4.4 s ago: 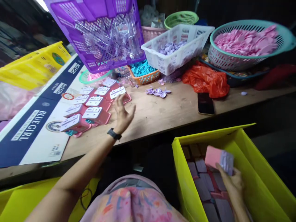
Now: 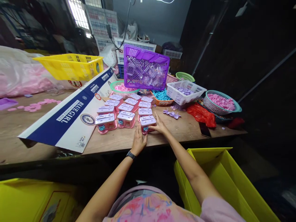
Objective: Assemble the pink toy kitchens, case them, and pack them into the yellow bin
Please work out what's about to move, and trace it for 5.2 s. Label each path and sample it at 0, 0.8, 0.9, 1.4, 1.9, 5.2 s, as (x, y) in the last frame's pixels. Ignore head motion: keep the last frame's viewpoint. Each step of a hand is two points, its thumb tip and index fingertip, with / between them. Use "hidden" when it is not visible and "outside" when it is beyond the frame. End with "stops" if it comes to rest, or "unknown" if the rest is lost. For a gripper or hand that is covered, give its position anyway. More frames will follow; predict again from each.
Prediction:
left hand: (146, 134)/(141, 124) (141, 131)/(140, 124) (140, 131)/(139, 125) (142, 132)/(140, 124) (142, 133)/(139, 124) (109, 112)/(109, 109)
right hand: (148, 128)/(153, 112) (146, 134)/(152, 122) (146, 134)/(152, 122) (147, 135)/(153, 122) (150, 131)/(155, 123) (119, 92)/(118, 91)

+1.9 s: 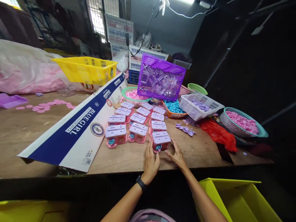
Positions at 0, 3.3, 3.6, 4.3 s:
left hand: (156, 151)/(153, 140) (121, 122)/(122, 118) (121, 122)/(122, 119) (130, 103)/(129, 104)
right hand: (165, 150)/(169, 139) (131, 98)/(129, 97) (129, 96)/(127, 94) (131, 109)/(131, 106)

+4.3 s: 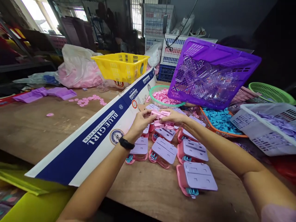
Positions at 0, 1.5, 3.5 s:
handful of small pink plastic parts: (162, 118) (156, 101) (156, 102)
small pink plastic clip: (155, 113) (152, 103) (151, 102)
left hand: (159, 115)/(157, 113) (149, 108)/(150, 107) (152, 103)/(151, 100)
right hand: (160, 122)/(159, 117) (156, 105)/(156, 101) (154, 104)/(153, 100)

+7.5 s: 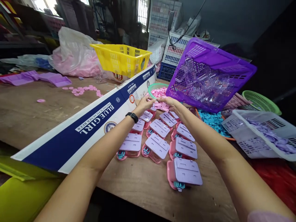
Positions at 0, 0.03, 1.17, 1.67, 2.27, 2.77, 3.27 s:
handful of small pink plastic parts: hidden hidden (151, 108) (151, 108) (157, 117) (159, 127) (146, 121)
small pink plastic clip: hidden hidden hidden hidden hidden (144, 121) (134, 111)
left hand: (155, 101)/(153, 101) (157, 103)/(154, 103) (145, 109)/(143, 107) (145, 108)/(141, 107) (147, 110)/(146, 107) (148, 116)/(144, 115) (136, 109)/(133, 111)

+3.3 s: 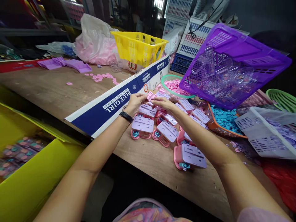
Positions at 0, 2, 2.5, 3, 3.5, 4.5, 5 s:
handful of small pink plastic parts: (159, 107) hidden (162, 124) hidden hidden (168, 121) (180, 111)
small pink plastic clip: (150, 96) (146, 105) stops
small pink plastic clip: hidden hidden (155, 111) (141, 116) (140, 115) (137, 116) (135, 116)
left hand: (151, 94)/(148, 97) (168, 122)/(164, 119) (155, 114)/(152, 114) (142, 114)/(142, 115) (143, 116)/(140, 116) (154, 116)/(154, 113) (177, 107)/(171, 107)

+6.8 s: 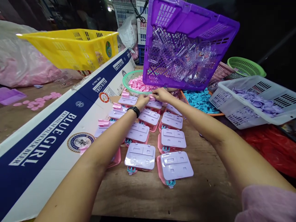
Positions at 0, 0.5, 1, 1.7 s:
right hand: (153, 96)/(152, 98) (152, 96)/(152, 97) (153, 95)/(152, 97) (158, 89)/(159, 95)

